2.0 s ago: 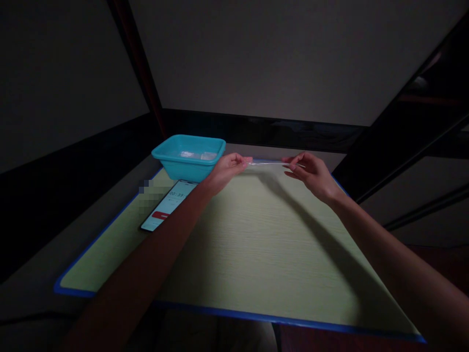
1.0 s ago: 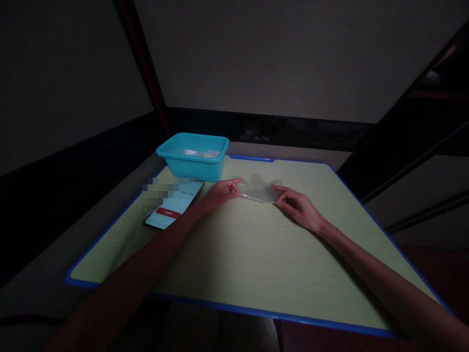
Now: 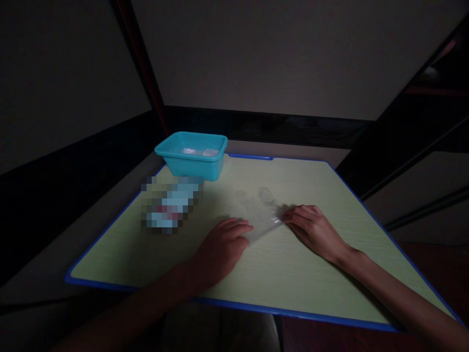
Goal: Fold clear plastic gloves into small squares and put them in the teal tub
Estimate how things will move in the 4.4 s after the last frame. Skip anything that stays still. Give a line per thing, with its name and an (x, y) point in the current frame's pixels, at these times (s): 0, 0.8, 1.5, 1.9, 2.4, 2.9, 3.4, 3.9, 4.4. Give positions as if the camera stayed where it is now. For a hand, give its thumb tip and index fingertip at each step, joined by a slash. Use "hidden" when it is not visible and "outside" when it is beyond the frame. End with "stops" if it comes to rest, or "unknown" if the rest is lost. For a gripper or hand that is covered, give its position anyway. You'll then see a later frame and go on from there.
clear plastic glove: (258, 216) (262, 221) (266, 226) (267, 226) (266, 220) (268, 220) (266, 218) stops
left hand: (243, 242)/(247, 251) (299, 262)/(303, 262) (249, 223)/(249, 206) (252, 237)/(257, 228) (269, 252)/(272, 248) (276, 256)/(273, 241) (268, 241)/(271, 239) (265, 243)/(270, 237) (239, 238)/(243, 219)
right hand: (287, 223)/(279, 225) (283, 203)/(276, 206) (282, 218)/(274, 204) (301, 246)/(290, 243) (304, 252)/(298, 258) (306, 254)/(299, 254) (305, 246)/(291, 240) (293, 236)/(278, 231) (290, 219)/(284, 226)

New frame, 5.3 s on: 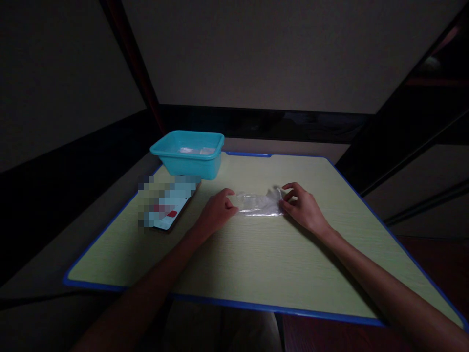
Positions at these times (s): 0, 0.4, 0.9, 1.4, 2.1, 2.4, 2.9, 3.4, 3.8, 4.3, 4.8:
clear plastic glove: (259, 203) (260, 205) (256, 204) (255, 204) (263, 205) (264, 204) (263, 206) (256, 211) (246, 209) (244, 207) (250, 225)
left hand: (234, 210)/(237, 197) (234, 212)/(236, 197) (233, 212)/(236, 197) (229, 211)/(233, 197) (247, 223)/(253, 225) (244, 219)/(250, 221) (249, 216)/(250, 222) (234, 213)/(233, 221) (238, 225)/(247, 224) (246, 240)/(252, 234) (242, 267)/(246, 247)
right hand: (281, 202)/(280, 191) (288, 202)/(282, 189) (264, 217)/(263, 197) (265, 216)/(263, 195) (288, 198)/(277, 195) (290, 201)/(277, 197) (291, 203)/(275, 201) (283, 212)/(270, 213) (269, 223)/(262, 221) (263, 224)/(266, 228) (260, 256)/(258, 260)

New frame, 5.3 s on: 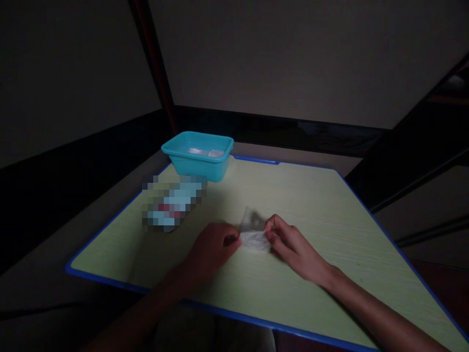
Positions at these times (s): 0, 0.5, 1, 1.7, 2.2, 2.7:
left hand: (238, 242)/(236, 250) (240, 231)/(241, 224) (240, 234)/(242, 213) (248, 248)/(254, 223) (250, 251)/(254, 223) (251, 252)/(254, 225)
right hand: (267, 235)/(267, 239) (264, 233)/(268, 217) (265, 231)/(265, 215) (249, 255)/(249, 222) (250, 258)/(248, 220) (255, 249)/(250, 235)

